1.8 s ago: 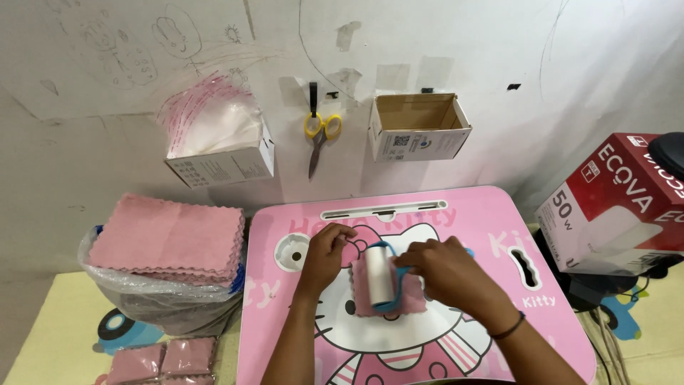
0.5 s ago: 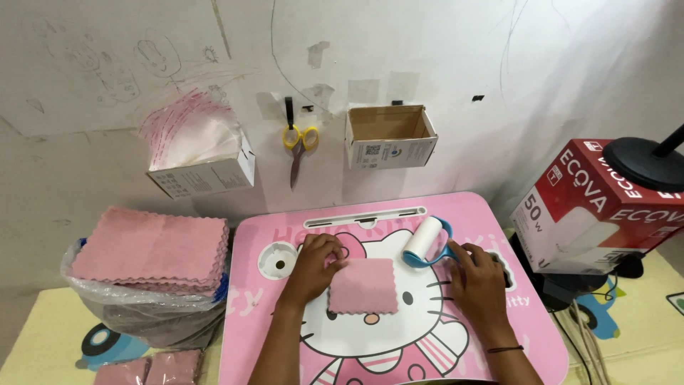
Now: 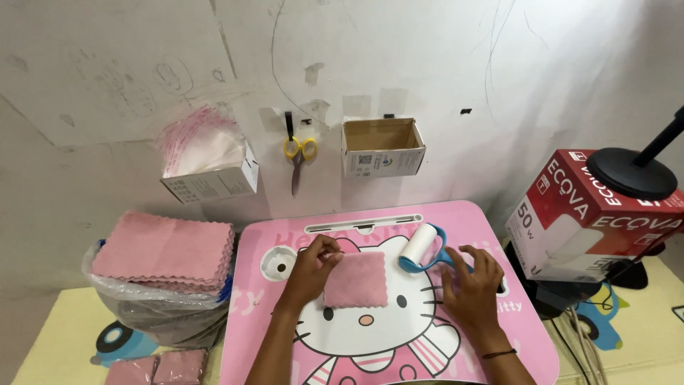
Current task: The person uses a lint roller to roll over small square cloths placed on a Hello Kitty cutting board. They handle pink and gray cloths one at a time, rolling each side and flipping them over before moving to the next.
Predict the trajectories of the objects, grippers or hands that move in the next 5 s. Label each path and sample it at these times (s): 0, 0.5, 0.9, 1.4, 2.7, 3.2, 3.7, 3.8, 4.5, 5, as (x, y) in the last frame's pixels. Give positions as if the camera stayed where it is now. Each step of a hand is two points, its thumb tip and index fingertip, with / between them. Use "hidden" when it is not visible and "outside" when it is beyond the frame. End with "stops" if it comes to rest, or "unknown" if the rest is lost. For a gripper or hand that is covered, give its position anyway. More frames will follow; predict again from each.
blue lint roller: (438, 255) (449, 260) (439, 254) (395, 286) (372, 307) (425, 296) (448, 270) stops
small pink folded cloth: (356, 279) (364, 277) (365, 303) (364, 315) (371, 313) (365, 312) (361, 310) (360, 311) (367, 311) (369, 305)
left hand: (340, 254)/(339, 252) (347, 270)/(351, 272) (331, 315)/(337, 306) (346, 333)/(341, 302) (314, 324)/(320, 291) (333, 325)/(328, 296) (330, 324)/(326, 323) (329, 318)/(326, 322) (327, 282)/(329, 266) (352, 304)/(354, 297)
right hand: (445, 270)/(446, 252) (390, 268)/(385, 269) (439, 271)/(448, 247) (415, 289)/(399, 273) (390, 307)/(379, 302) (445, 299)/(431, 290) (457, 291)/(455, 265) (454, 285)/(456, 257) (380, 306)/(383, 309) (378, 304)/(373, 305)

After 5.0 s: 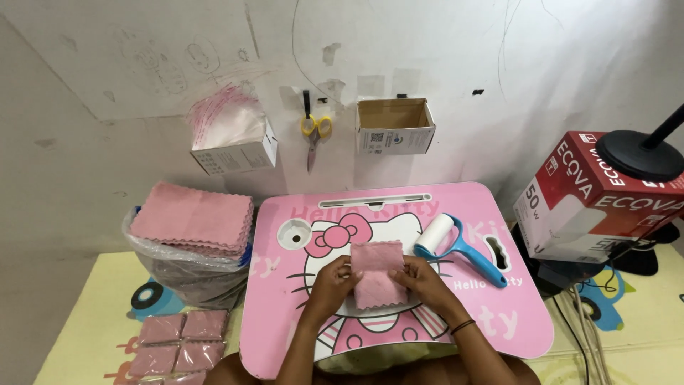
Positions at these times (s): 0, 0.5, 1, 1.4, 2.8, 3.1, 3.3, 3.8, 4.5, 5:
blue lint roller: (455, 244) (455, 244) (455, 244) (455, 244) (406, 265) (390, 275) (409, 273) (424, 271) (391, 274) (395, 274)
small pink folded cloth: (378, 274) (380, 288) (379, 286) (378, 282) (373, 279) (383, 278) (376, 279) stops
left hand: (362, 272)/(364, 266) (351, 278)/(363, 276) (352, 282)/(360, 287) (349, 277)/(360, 284) (357, 286)/(357, 268) (358, 285)/(354, 271) (360, 288)/(358, 273) (362, 288)/(359, 273) (351, 289)/(352, 270) (353, 289)/(356, 278)
right hand: (386, 272)/(382, 274) (404, 280)/(385, 281) (404, 279)/(390, 282) (409, 278)/(391, 282) (417, 262)/(416, 265) (400, 273)/(402, 277) (415, 270)/(419, 275) (432, 268)/(433, 274) (392, 265)/(403, 269) (401, 267)/(412, 280)

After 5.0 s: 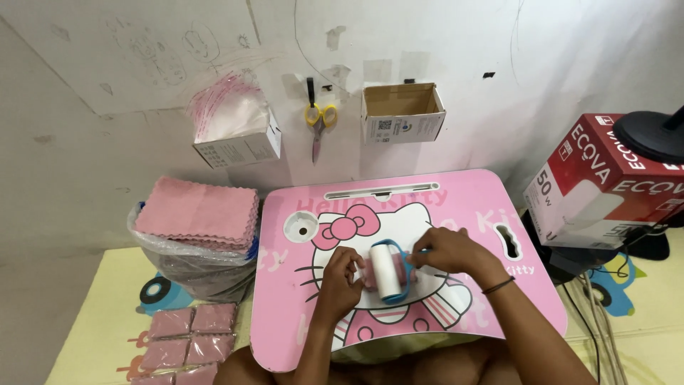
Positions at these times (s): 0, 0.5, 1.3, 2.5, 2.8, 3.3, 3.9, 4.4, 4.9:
blue lint roller: (403, 266) (448, 263) (410, 263) (414, 271) (390, 280) (408, 261) (417, 233) (450, 229) (451, 230)
left hand: (360, 282)/(363, 272) (381, 278)/(373, 272) (354, 264)/(363, 254) (340, 264)/(350, 247) (338, 261)/(349, 246) (339, 256)/(351, 248) (356, 260)/(360, 255) (367, 266)/(365, 263) (354, 255)/(352, 255)
right hand: (409, 259)/(421, 272) (455, 260)/(477, 276) (414, 255)/(433, 265) (418, 264)/(448, 270) (395, 273)/(415, 281) (410, 254)/(436, 261) (423, 229)/(438, 249) (463, 230)/(469, 247) (464, 230)/(471, 248)

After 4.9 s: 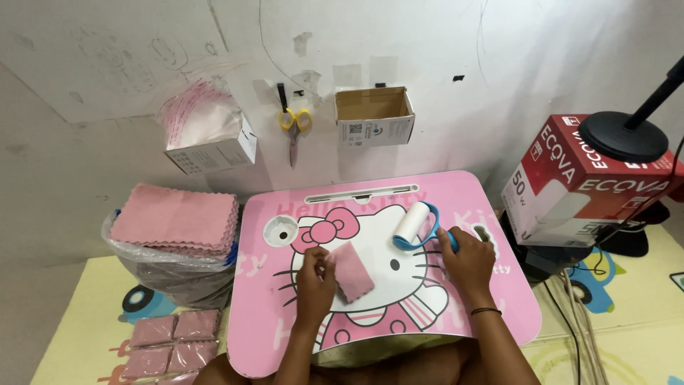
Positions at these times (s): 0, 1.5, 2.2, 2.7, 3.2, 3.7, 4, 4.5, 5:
blue lint roller: (430, 230) (367, 270) (384, 270) (402, 270) (364, 267) (403, 271) (421, 272) (383, 269) (355, 274)
small pink folded cloth: (349, 272) (363, 277) (357, 278) (358, 277) (357, 277) (357, 275) (351, 284) stops
left hand: (332, 257)/(330, 257) (337, 283)/(334, 268) (336, 282)/(336, 268) (336, 284)/(336, 268) (316, 267)/(328, 258) (347, 287)/(330, 273) (322, 274)/(335, 257) (336, 282)/(329, 271) (313, 266)/(319, 258)
right hand: (441, 230)/(449, 248) (370, 263)/(385, 277) (389, 264)/(405, 282) (405, 264)/(417, 282) (361, 261)/(385, 270) (406, 265)/(416, 280) (427, 265)/(438, 283) (385, 261)/(407, 275) (357, 265)/(381, 274)

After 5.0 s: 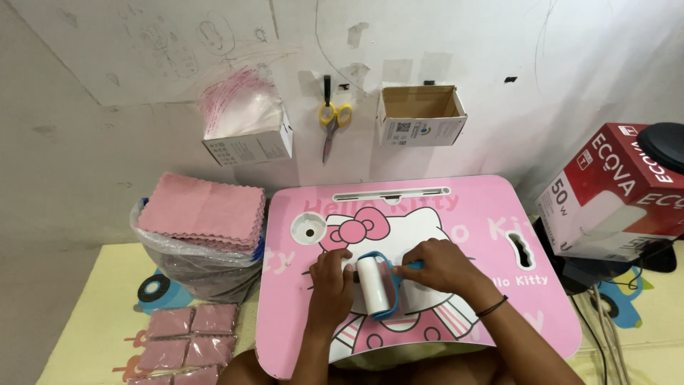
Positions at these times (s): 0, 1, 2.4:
blue lint roller: (390, 279) (384, 285) (482, 151)
small pink folded cloth: (386, 288) (384, 289) (371, 258)
left hand: (345, 268)/(352, 261) (339, 263)/(349, 259) (363, 282)/(372, 263)
right hand: (392, 270)/(417, 280) (393, 284)/(410, 297) (488, 200)/(499, 173)

